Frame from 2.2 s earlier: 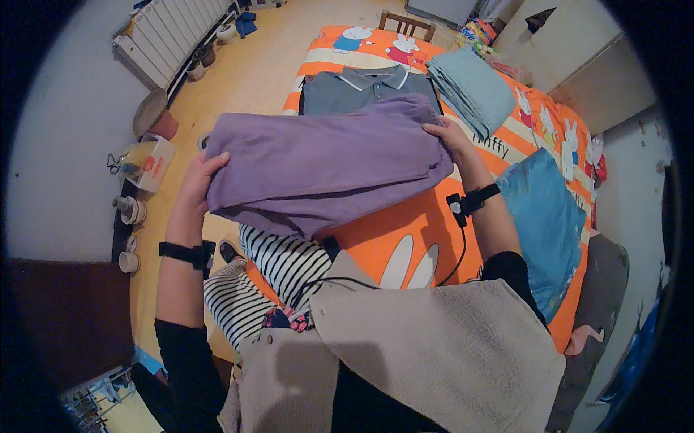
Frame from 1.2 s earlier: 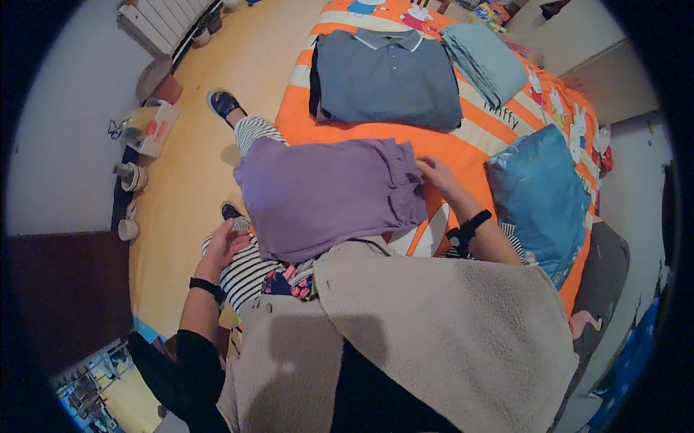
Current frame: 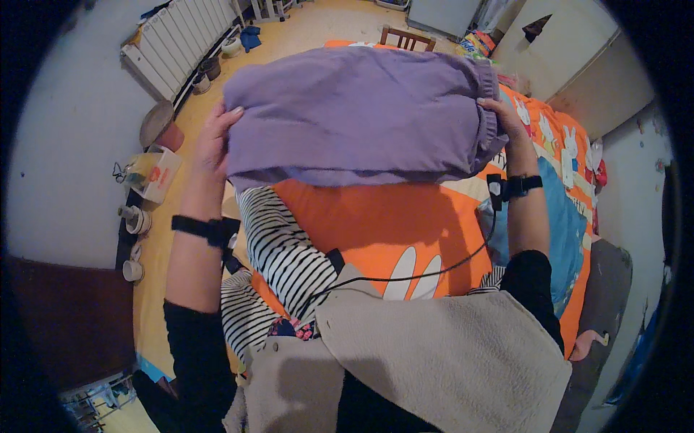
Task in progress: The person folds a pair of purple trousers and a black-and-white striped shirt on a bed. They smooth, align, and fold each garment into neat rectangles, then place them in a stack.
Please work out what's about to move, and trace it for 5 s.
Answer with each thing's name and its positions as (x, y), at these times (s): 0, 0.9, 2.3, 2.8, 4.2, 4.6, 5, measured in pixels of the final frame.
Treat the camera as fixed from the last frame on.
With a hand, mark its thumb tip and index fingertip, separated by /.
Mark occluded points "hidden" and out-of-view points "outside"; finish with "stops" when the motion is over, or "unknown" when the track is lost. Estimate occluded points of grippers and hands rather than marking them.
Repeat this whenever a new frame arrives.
purple trousers: (361, 119) (374, 136) (378, 134) (376, 138) (379, 131) (376, 131) (342, 130)
left hand: (239, 111)/(243, 91) (305, 223)/(303, 213) (304, 223)/(301, 216) (303, 224)/(303, 216) (306, 222)/(306, 217) (305, 209)/(306, 206) (254, 133)/(259, 131)
right hand: (478, 101)/(468, 92) (440, 152)/(448, 141) (455, 141)/(457, 136) (453, 156)/(452, 163) (459, 116)/(462, 111) (446, 114)/(450, 108) (287, 175)/(272, 144)

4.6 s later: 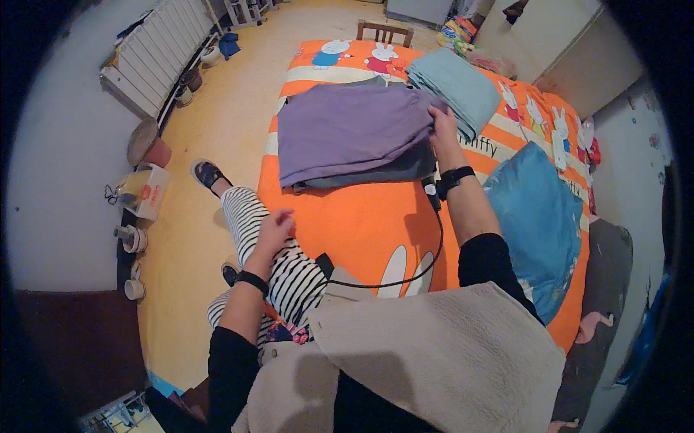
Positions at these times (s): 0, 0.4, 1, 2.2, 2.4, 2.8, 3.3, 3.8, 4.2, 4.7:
purple trousers: (358, 130) (319, 135) (295, 147) (239, 162) (231, 167) (280, 233) (281, 267) (245, 288) (260, 272) (281, 263)
left hand: (292, 216)/(293, 213) (232, 147)/(237, 145) (161, 163)/(162, 156) (95, 192)/(100, 187) (80, 205)/(86, 197) (120, 277)/(121, 260) (172, 297)/(174, 283) (188, 299)/(189, 283) (210, 308)/(197, 290) (219, 316)/(214, 303)
right hand: (428, 106)/(431, 99) (267, 187)/(249, 158) (415, 126)/(413, 129) (404, 103)/(410, 100) (416, 84)/(421, 80) (485, 107)/(484, 104) (426, 129)/(412, 109) (184, 272)/(187, 249) (301, 221)/(295, 209) (357, 213)/(355, 202)

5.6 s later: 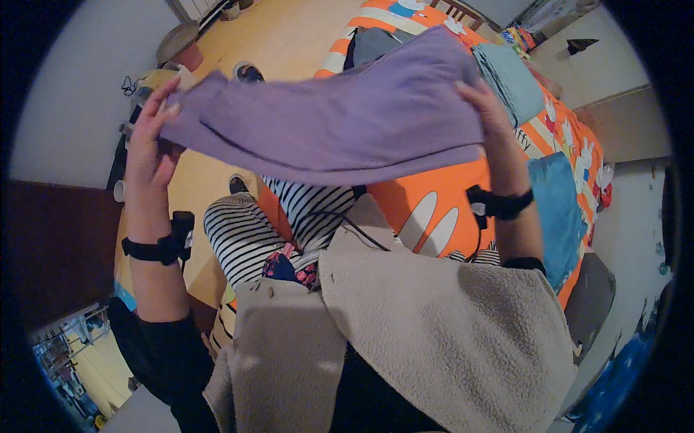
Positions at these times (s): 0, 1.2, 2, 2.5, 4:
purple trousers: (342, 124) (411, 151) (410, 140) (407, 147) (404, 136)
left hand: (173, 106)/(175, 78) (333, 158)/(329, 128) (334, 145)/(339, 127) (360, 164)/(344, 156) (335, 120)/(336, 104)
right hand: (455, 84)/(448, 74) (376, 110)/(375, 92) (408, 143)/(406, 131) (463, 172)/(463, 164) (490, 182)/(491, 178)

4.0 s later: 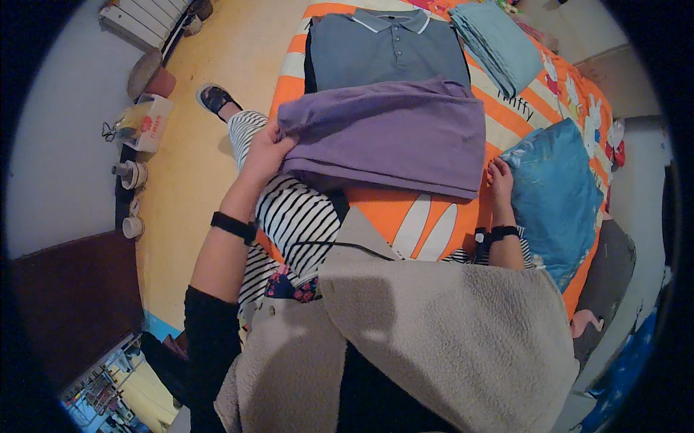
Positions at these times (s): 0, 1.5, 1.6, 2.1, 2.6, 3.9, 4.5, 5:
purple trousers: (382, 137) (389, 137) (388, 137) (366, 174) (367, 162) (359, 186) (389, 165) (390, 61)
left hand: (300, 139)/(299, 117) (299, 145)/(292, 128) (282, 140)/(274, 121) (275, 195)/(268, 170) (228, 175)/(213, 146) (261, 205)/(266, 187) (182, 161)/(183, 127) (280, 91)/(265, 83)
right hand: (492, 161)/(494, 155) (474, 146)/(475, 141) (492, 143)/(490, 136) (463, 189)/(452, 189) (500, 151)/(486, 145) (452, 208)/(444, 196) (572, 136)/(570, 117) (477, 45)/(490, 37)

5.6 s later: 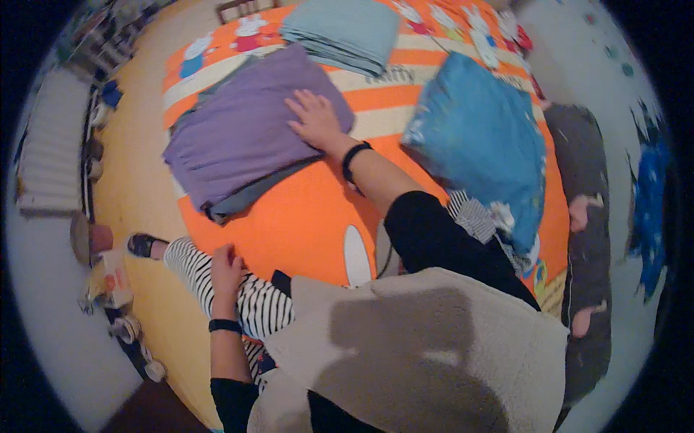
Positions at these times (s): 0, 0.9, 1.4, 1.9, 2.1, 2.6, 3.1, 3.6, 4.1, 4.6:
black-and-white striped shirt with black body: (472, 216) (460, 249) (401, 247) (323, 263) (323, 245) (318, 256) (269, 282) (275, 284) (271, 300) (249, 325)
left hand: (238, 258)/(233, 248) (248, 265)/(243, 267) (251, 268)/(247, 270) (257, 271)/(254, 272) (258, 271)/(255, 272) (255, 273)/(252, 275) (258, 273)/(251, 273) (259, 271)/(245, 251) (218, 274)/(229, 258) (189, 287)/(188, 277)
right hand: (292, 124)/(290, 102) (473, 192)/(488, 174) (384, 161)/(379, 151) (347, 210)/(343, 181) (354, 205)/(355, 179) (328, 225)/(320, 218) (329, 280)/(306, 266) (297, 247)/(280, 233) (301, 245)/(284, 226) (354, 255)/(320, 211)

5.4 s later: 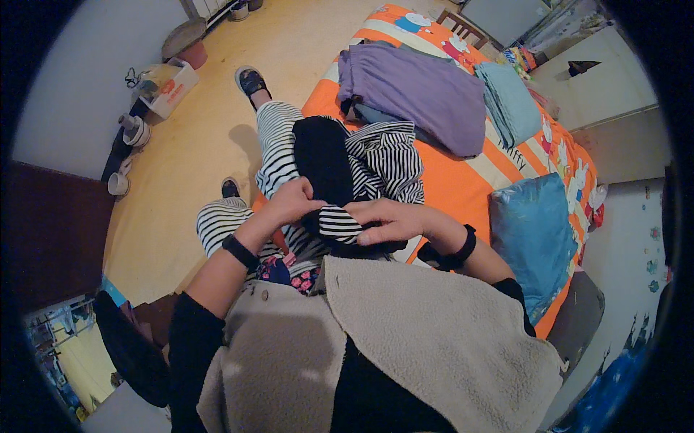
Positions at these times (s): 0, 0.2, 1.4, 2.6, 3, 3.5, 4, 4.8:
black-and-white striped shirt with black body: (349, 182) (348, 176) (342, 172) (380, 141) (377, 24) (351, 108) (339, 115) (456, 91)
left hand: (319, 206)/(306, 198) (317, 199)/(313, 189) (345, 233)/(353, 172) (282, 59)/(281, 54) unknown
right hand: (361, 245)/(348, 237) (352, 201)/(344, 204) (358, 177)/(338, 150) (474, 155)/(464, 119) unknown

